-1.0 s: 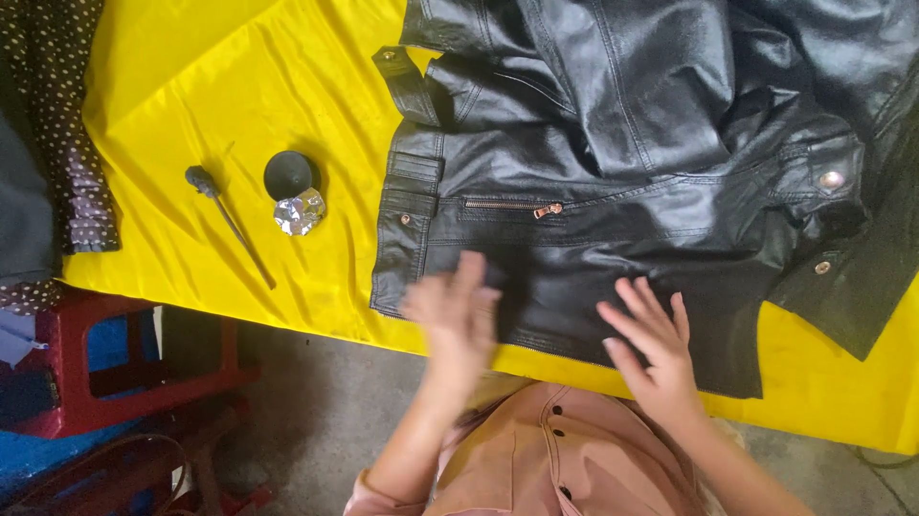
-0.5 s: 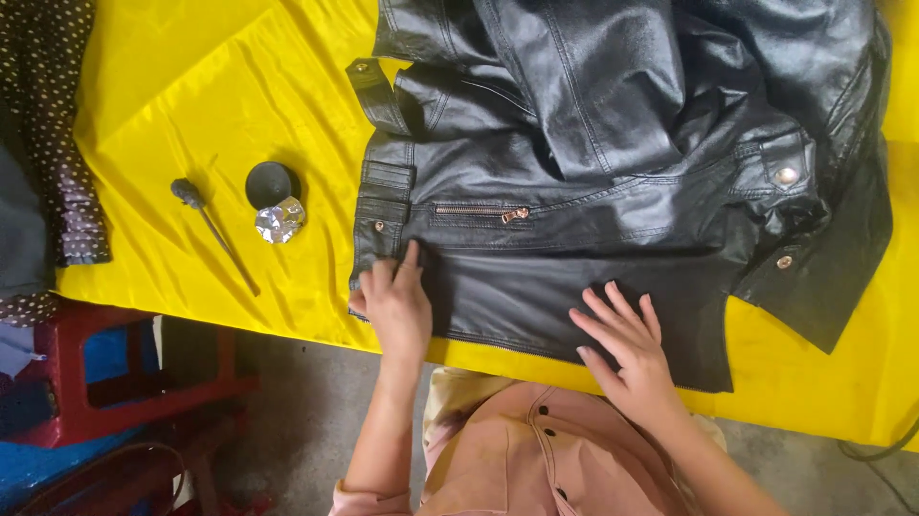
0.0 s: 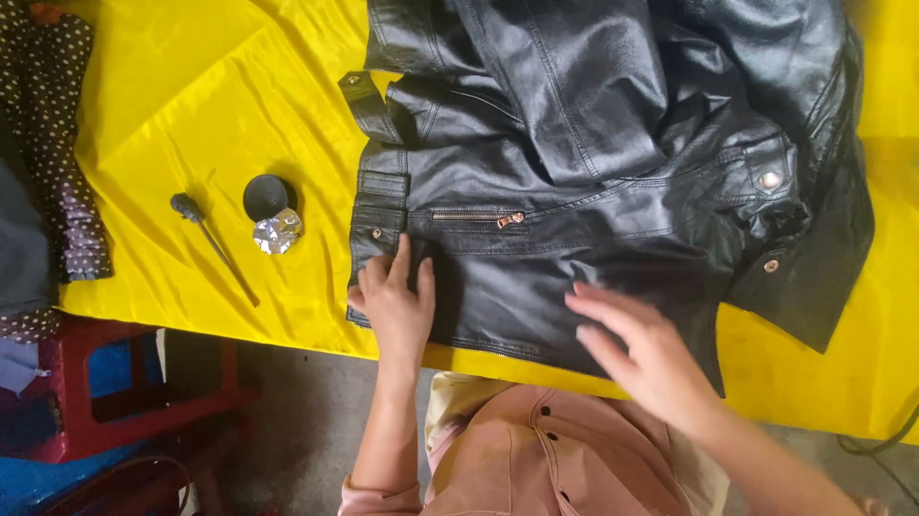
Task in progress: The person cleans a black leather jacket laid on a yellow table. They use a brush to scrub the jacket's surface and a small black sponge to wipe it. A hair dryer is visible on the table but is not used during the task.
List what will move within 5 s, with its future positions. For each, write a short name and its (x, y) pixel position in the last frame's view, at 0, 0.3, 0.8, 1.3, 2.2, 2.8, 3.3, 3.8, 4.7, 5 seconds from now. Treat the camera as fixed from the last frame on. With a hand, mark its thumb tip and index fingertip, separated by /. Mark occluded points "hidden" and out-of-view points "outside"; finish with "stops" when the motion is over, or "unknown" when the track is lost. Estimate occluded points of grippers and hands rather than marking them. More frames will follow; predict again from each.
small black sponge: (416, 255) (529, 243) (437, 215) (438, 205) (423, 205) (370, 209) (457, 223) (448, 222) (457, 217) (427, 203)
black leather jacket: (599, 179) (599, 179) (599, 179) (599, 179) (592, 165) (595, 161) (592, 158) (591, 161) (593, 155) (592, 152)
left hand: (427, 261)/(406, 237) (533, 259)/(524, 223) (438, 225)/(430, 201) (437, 215)/(426, 186) (426, 216)/(411, 188) (365, 220)/(358, 191) (462, 242)/(463, 209) (459, 245)/(462, 211) (463, 237)/(462, 199) (422, 209)/(419, 174)
right hand: (580, 336)/(563, 303) (537, 266)/(540, 193) (522, 263)/(539, 195) (533, 240)/(533, 191) (595, 134)/(597, 92) (494, 127)/(485, 100) (476, 112)/(482, 113) (460, 105)/(453, 90) (526, 176)/(514, 112) (523, 180)/(509, 134)

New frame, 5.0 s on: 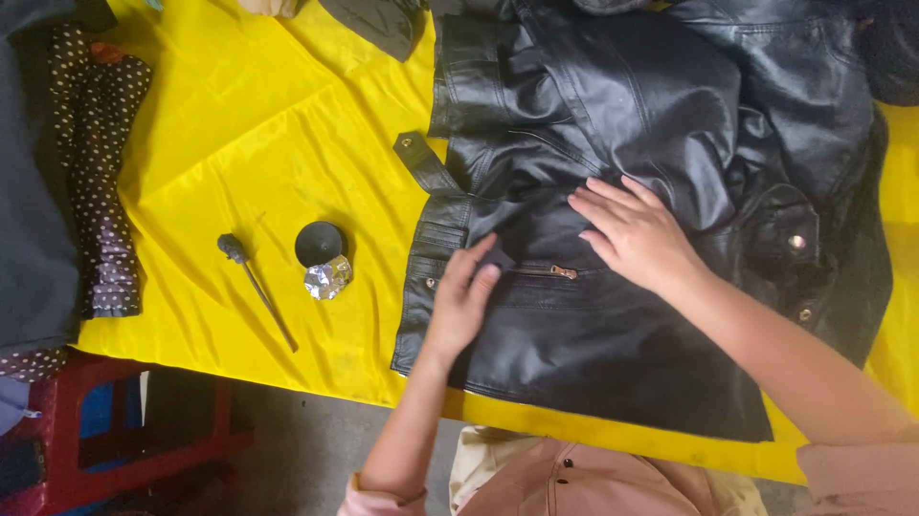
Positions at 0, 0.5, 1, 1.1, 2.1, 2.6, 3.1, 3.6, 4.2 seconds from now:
small black sponge: (497, 259) (482, 188) (539, 349) (479, 344) (606, 378) (474, 319) (568, 309) (493, 273) (428, 258)
left hand: (492, 265)/(490, 231) (479, 202)/(469, 176) (527, 363)/(539, 335) (471, 359)/(482, 330) (577, 387)/(595, 363) (482, 330)/(474, 306) (556, 321)/(552, 291) (489, 276)/(491, 261) (426, 264)/(424, 248)
right hand: (581, 240)/(571, 198) (608, 242)/(597, 204) (631, 380)/(637, 326) (630, 379)/(636, 326) (627, 378)/(636, 324) (647, 343)/(640, 323) (572, 337)/(593, 252) (568, 343)/(596, 250) (565, 341)/(595, 250)

